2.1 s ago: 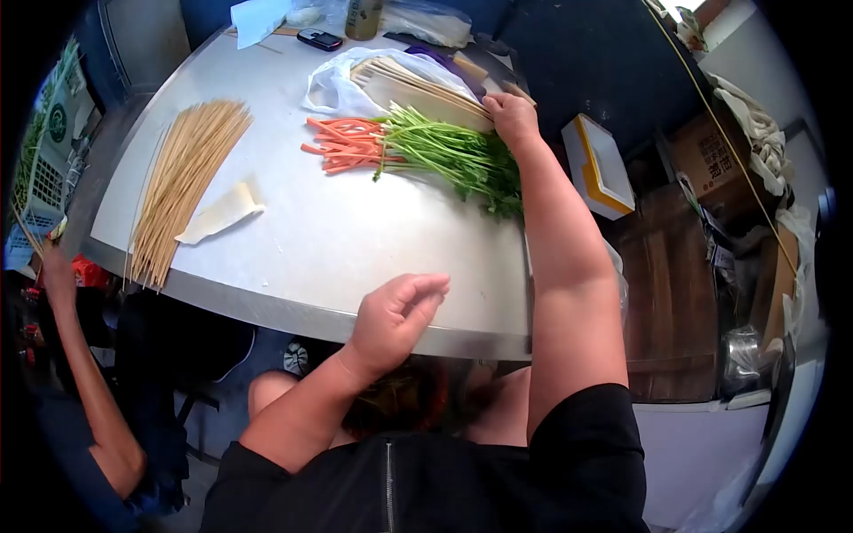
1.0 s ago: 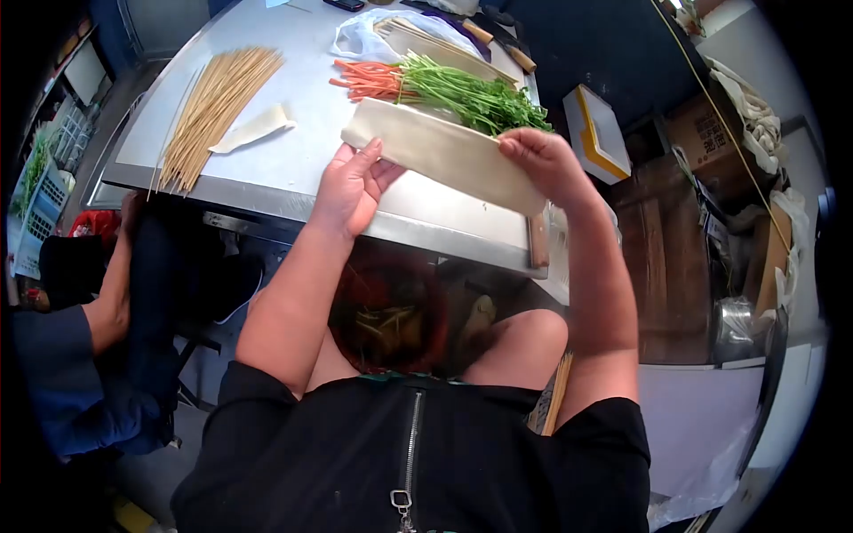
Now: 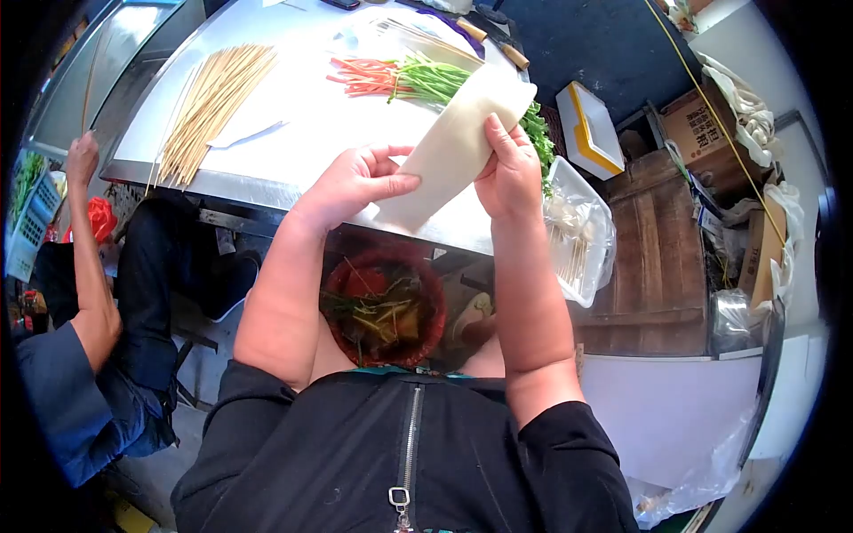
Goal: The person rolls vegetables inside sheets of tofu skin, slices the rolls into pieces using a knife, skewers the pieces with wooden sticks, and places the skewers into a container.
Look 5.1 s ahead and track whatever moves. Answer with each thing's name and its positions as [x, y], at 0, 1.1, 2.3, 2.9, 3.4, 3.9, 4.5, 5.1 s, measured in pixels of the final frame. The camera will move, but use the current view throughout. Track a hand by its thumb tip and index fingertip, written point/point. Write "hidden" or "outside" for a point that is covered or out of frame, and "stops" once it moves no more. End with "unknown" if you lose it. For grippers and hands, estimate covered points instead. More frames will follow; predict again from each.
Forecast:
tofu skin sheet: [453, 147] [391, 169] [414, 168] [417, 177] [410, 185] stops
left hand: [415, 178]/[415, 146] [334, 180]/[351, 146] [395, 160]/[396, 138] [379, 180]/[386, 163] [360, 228]/[339, 175] [322, 124]/[307, 100] [320, 109]/[312, 90] [311, 106]/[316, 100]
right hand: [497, 117]/[482, 102] [463, 192]/[464, 173] [453, 166]/[453, 149] [456, 215]/[454, 209] [499, 237]/[546, 204] [429, 137]/[431, 123] [351, 68]/[364, 71] [374, 74]/[376, 90]

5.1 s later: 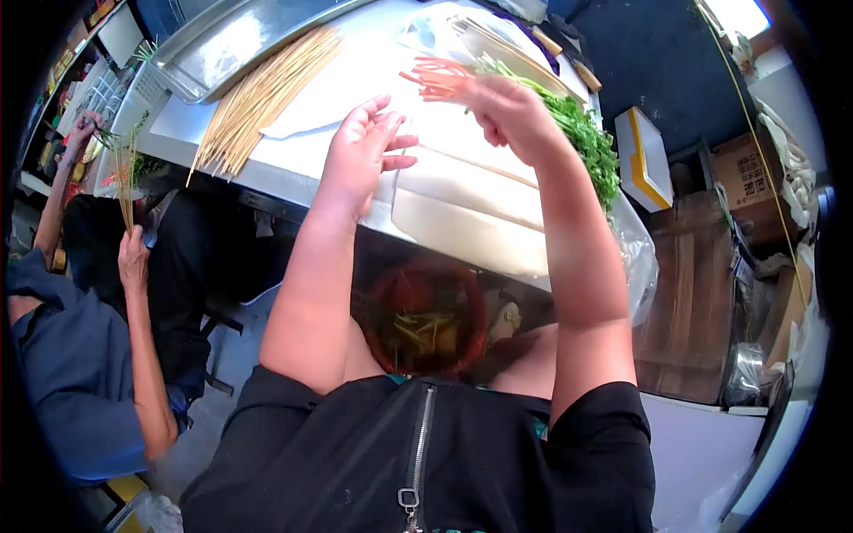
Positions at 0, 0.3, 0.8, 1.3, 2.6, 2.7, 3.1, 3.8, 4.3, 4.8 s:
thin red strip: [446, 91] [428, 196] [429, 195] [464, 208] [468, 212] [461, 208] [467, 205] [450, 211] stops
thin red strip: [450, 96] [429, 196] [435, 191] [514, 178] [527, 229] stops
green stalk: hidden hidden hidden hidden hidden hidden hidden [582, 98] [451, 177] [477, 180]
left hand: [392, 111]/[395, 103] [392, 155]/[395, 149] [412, 191]/[407, 186] [460, 203]/[461, 188] [501, 226]/[499, 222] [500, 223]/[497, 220] [508, 219]/[512, 203] [432, 130]/[433, 117] [399, 145]/[406, 132] [468, 230]/[468, 191]
right hand: [466, 86]/[464, 103] [440, 198]/[440, 193] [454, 188]/[454, 186] [542, 197]/[542, 191] [559, 237]/[559, 231] [570, 210]/[572, 202] [551, 96]/[548, 90] [598, 73]/[581, 67] [478, 192]/[476, 184] [588, 217]/[588, 213]

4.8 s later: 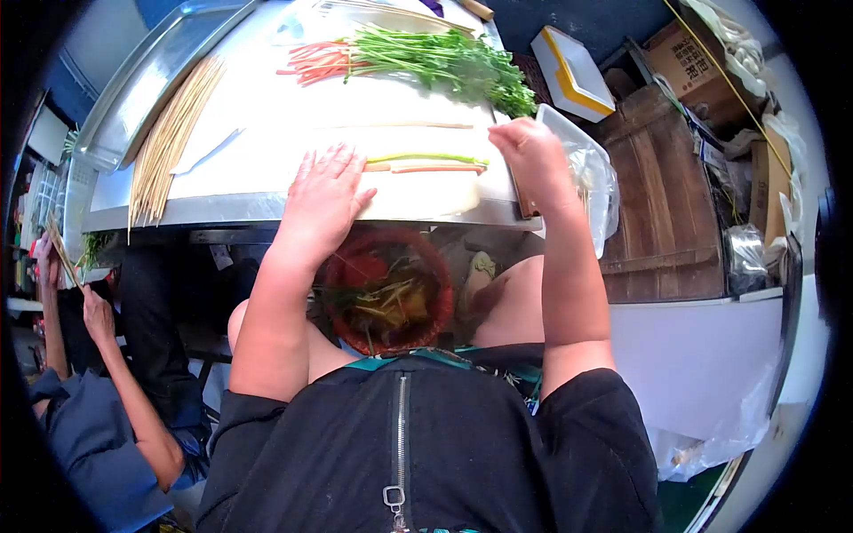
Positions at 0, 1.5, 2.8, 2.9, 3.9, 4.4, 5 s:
leafy cilantro sprig: hidden hidden [381, 140] [390, 142] [403, 163] stops
left hand: [369, 190]/[360, 153] [371, 193]/[364, 157] [230, 132]/[221, 123] [269, 132]/[255, 110] [392, 191]/[377, 149] unknown
right hand: [493, 134]/[495, 130] [422, 54]/[419, 50] [437, 133]/[439, 130] [447, 138]/[449, 134] [489, 173]/[488, 167] [513, 142]/[512, 141] [425, 219]/[422, 209]

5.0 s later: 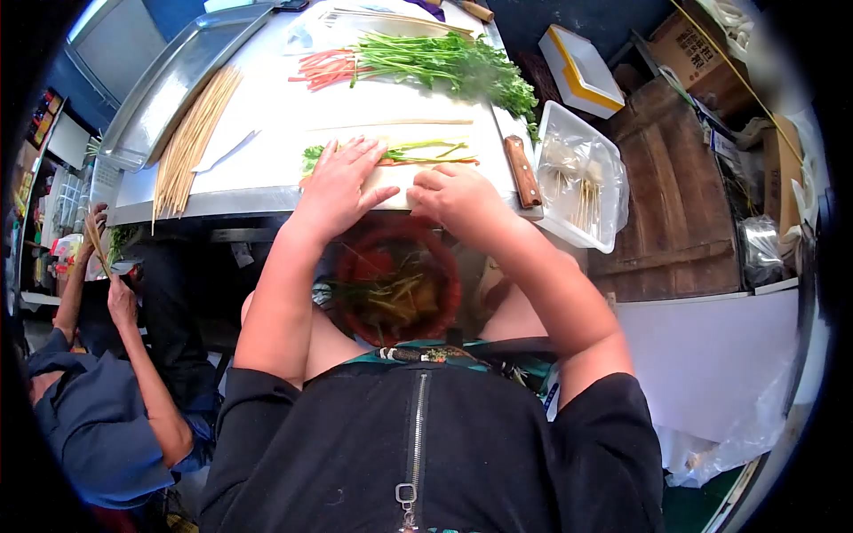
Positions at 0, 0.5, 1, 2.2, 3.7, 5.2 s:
tofu skin sheet: [397, 157] [392, 156] [393, 156] [400, 143] [391, 149] [398, 121]
left hand: [390, 189]/[377, 142] [384, 217]/[383, 158] [383, 208]/[384, 157] [368, 150]/[368, 131] [359, 164]/[356, 161] [361, 151]/[367, 122]
right hand: [423, 207]/[420, 198] [431, 206]/[416, 192] [430, 211]/[411, 188] [445, 151]/[441, 124] [425, 165]/[427, 161] [439, 153]/[434, 120]

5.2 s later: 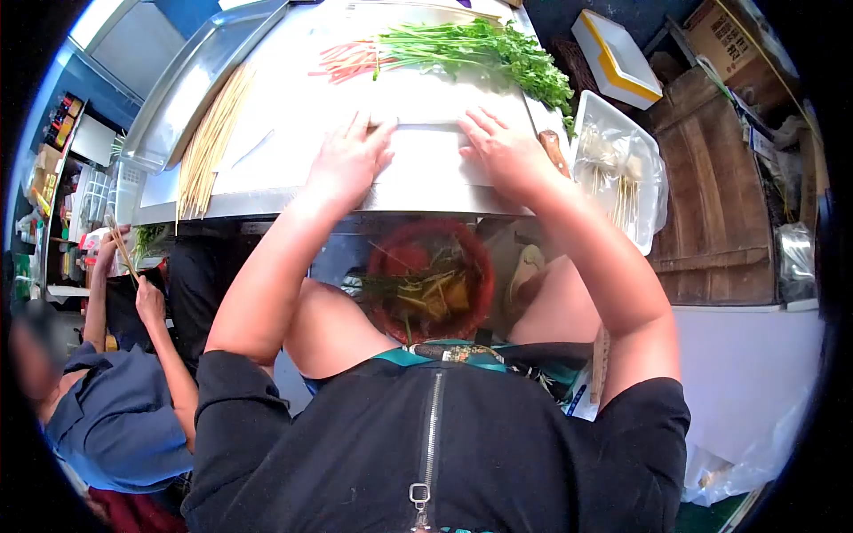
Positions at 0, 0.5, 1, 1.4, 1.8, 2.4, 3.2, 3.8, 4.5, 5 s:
tofu skin sheet: [426, 112] [417, 117] [414, 140] [406, 143] [405, 143] [399, 144] [411, 142] stops
wooden-handled knife: [544, 133] [544, 133] [540, 138] [562, 201] [455, 185] [434, 186] [498, 191] [485, 183] [502, 196] [517, 183]
left hand: [385, 148]/[390, 117] [367, 141]/[373, 123] [417, 162]/[407, 124] [406, 157]/[407, 130] [397, 156]/[405, 133] [400, 153]/[403, 130] [405, 156]/[425, 130] [408, 154]/[423, 131] [455, 147]/[473, 125] [454, 150]/[472, 125]
right hand: [468, 149]/[462, 113] [466, 126]/[462, 116] [528, 152]/[534, 126] [573, 234]/[568, 209] [460, 221]/[462, 172] [439, 222]/[435, 182] [509, 232]/[500, 184] [495, 211]/[489, 171] [526, 222]/[504, 179] [531, 208]/[516, 163]

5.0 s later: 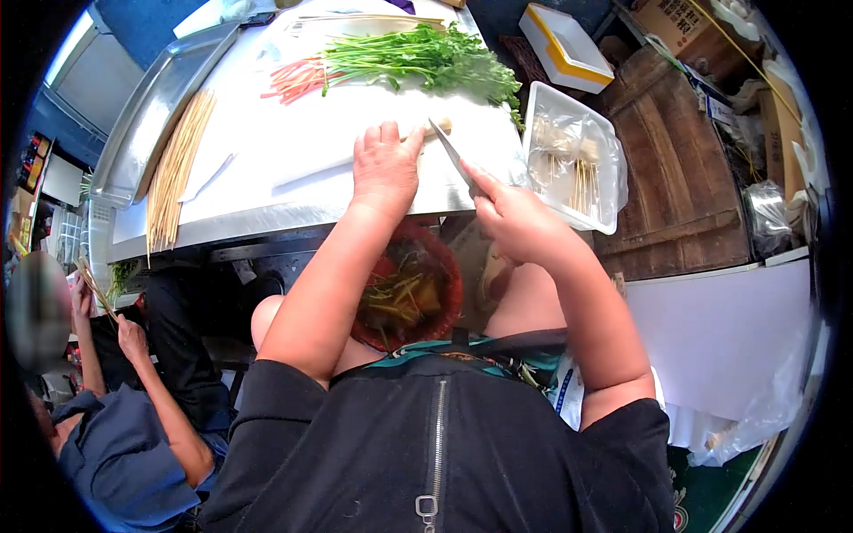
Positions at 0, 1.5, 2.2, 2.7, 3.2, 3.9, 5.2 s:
tofu skin sheet: [360, 151] [333, 162] [286, 179] [282, 181] [278, 186] [278, 188] [250, 205]
wooden-handled knife: [469, 180] [396, 160] [328, 201] [329, 204] [334, 203] [322, 188] [311, 206]
left hand: [405, 155]/[420, 129] [378, 158]/[379, 135] [245, 164]/[234, 144] [305, 186]/[305, 162] [304, 186]/[303, 162] [308, 184]/[305, 164] [285, 203]/[258, 161]
right hand: [483, 201]/[465, 160] [407, 178]/[400, 149] [336, 231]/[337, 187] [335, 232]/[333, 189] [347, 231]/[336, 190] [337, 204]/[322, 168] [326, 234]/[312, 193]

